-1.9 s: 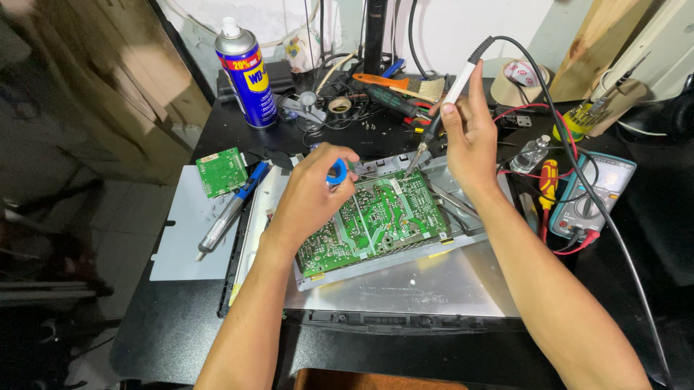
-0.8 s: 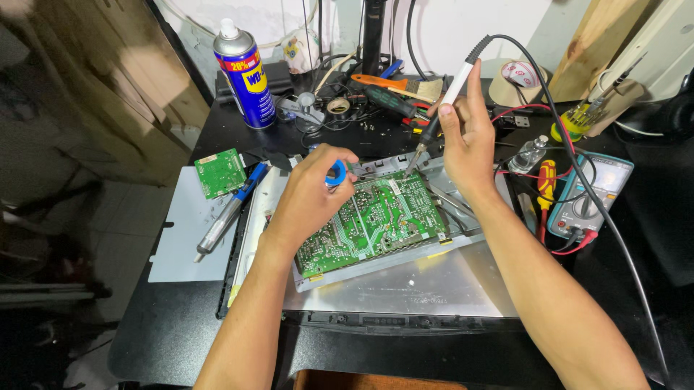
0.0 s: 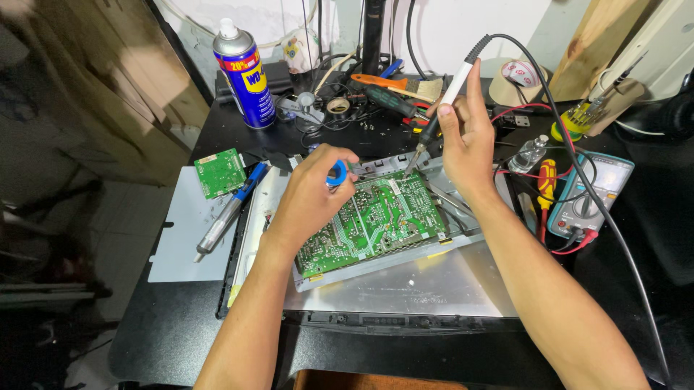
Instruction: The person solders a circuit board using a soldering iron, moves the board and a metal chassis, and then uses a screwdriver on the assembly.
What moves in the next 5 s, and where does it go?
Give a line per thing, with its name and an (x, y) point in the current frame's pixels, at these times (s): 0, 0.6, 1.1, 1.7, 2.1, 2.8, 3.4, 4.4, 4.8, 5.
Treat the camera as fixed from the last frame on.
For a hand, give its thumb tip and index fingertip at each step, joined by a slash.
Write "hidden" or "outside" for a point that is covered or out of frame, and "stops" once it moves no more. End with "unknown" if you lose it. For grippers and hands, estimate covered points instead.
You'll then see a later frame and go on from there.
soldering iron with white handle: (446, 103) (447, 103) (446, 105) (445, 104) (445, 104) (445, 105) (448, 106) (462, 113) stops
right hand: (443, 106)/(480, 62) (445, 104)/(484, 65) (445, 107)/(482, 65) (443, 108)/(479, 65) (442, 107)/(480, 63) (444, 108)/(480, 64) (446, 107)/(483, 65) (462, 112)/(501, 79) stops

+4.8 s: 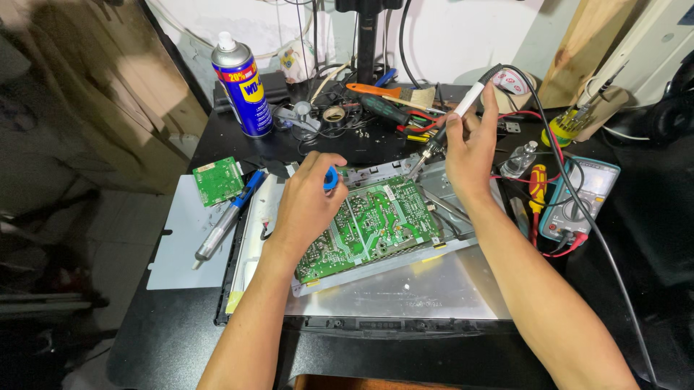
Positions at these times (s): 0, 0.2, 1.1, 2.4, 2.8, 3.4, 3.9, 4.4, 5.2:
soldering iron with white handle: (454, 118) (455, 118) (506, 94) (464, 172) (463, 170) (456, 173) (455, 174) (450, 173) (511, 174)
blue solder wire spool: (330, 179) (330, 179) (330, 176) (345, 187) (337, 181) (329, 175) (326, 174) (320, 172) (338, 186)
left hand: (341, 183)/(341, 162) (341, 183)/(341, 163) (347, 179)/(347, 161) (364, 182)/(365, 163) (356, 177)/(357, 157) (348, 172)/(347, 154) (344, 172)/(343, 152) (337, 172)/(337, 154) (356, 196)/(360, 177)
right hand: (453, 118)/(489, 84) (453, 118)/(489, 84) (502, 90)/(513, 90) (439, 181)/(446, 161) (440, 184)/(447, 162) (435, 188)/(438, 169) (435, 192)/(437, 171) (437, 181)/(432, 168) (524, 157)/(505, 171)

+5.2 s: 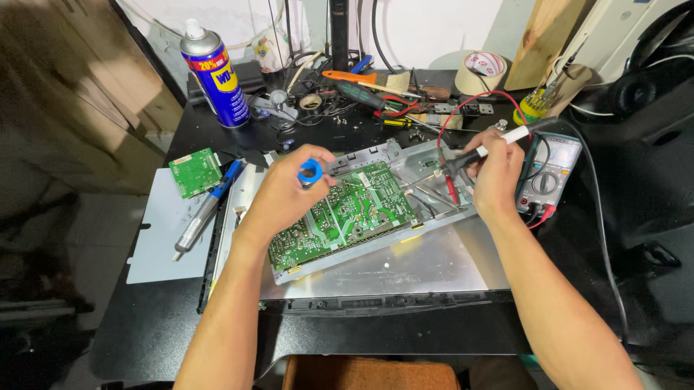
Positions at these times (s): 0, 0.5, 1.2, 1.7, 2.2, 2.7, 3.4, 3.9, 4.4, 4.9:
soldering iron with white handle: (479, 153) (471, 157) (468, 158) (469, 156) (469, 156) (468, 158) (468, 159) stops
left hand: (328, 181)/(331, 162) (330, 190)/(338, 169) (332, 190)/(337, 172) (334, 192)/(340, 170) (336, 188)/(339, 167) (337, 192)/(344, 170) (335, 191)/(340, 168) (329, 187)/(333, 164) stops
right hand: (490, 135)/(474, 151) (475, 144)/(461, 159) (471, 145)/(458, 157) (472, 145)/(460, 156) (475, 143)/(461, 154) (472, 145)/(459, 156) (472, 145)/(459, 157) stops

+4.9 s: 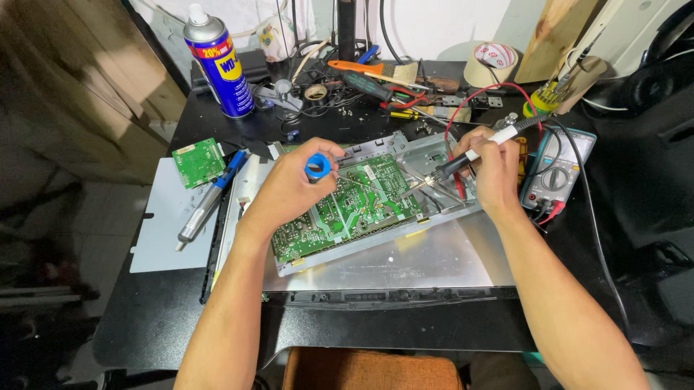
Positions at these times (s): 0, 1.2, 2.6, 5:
soldering iron with white handle: (473, 154) (471, 133) (365, 161) hidden
blue solder wire spool: (318, 166) (327, 162) (246, 231) hidden
large green circuit board: (343, 209) (344, 208) (327, 244) hidden
gray metal chassis tray: (382, 205) (383, 202) (401, 201) (401, 201)
left hand: (334, 181)/(340, 156) (346, 181)/(346, 152) (263, 248)/(229, 205) outside
right hand: (478, 140)/(464, 152) (458, 135)/(462, 108) (340, 176)/(342, 142) outside

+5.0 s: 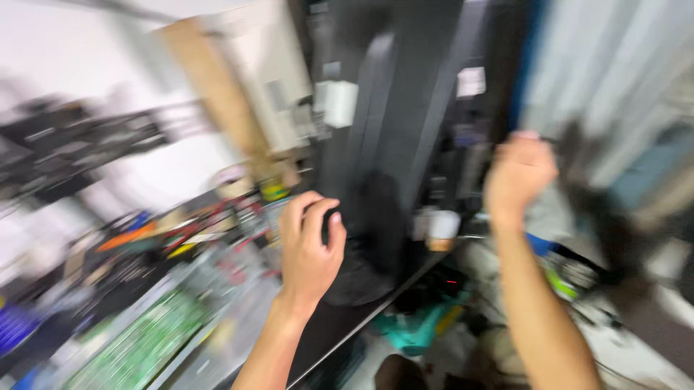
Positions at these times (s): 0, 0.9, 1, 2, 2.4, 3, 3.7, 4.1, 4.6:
large green circuit board: hidden (256, 295) (246, 300) outside outside outside (102, 383) (76, 353) (52, 335)
left hand: (336, 215)/(332, 200) (214, 341)/(202, 330) (202, 352)/(188, 341) outside outside outside outside outside (44, 355)/(55, 346)
right hand: (517, 142)/(505, 155) (299, 255)/(307, 249) (295, 254)/(302, 250) (187, 313)/(188, 308) (183, 301)/(187, 297) (191, 302)/(185, 292) (161, 297)/(177, 297) (162, 267)/(159, 268) (172, 252)/(170, 251)

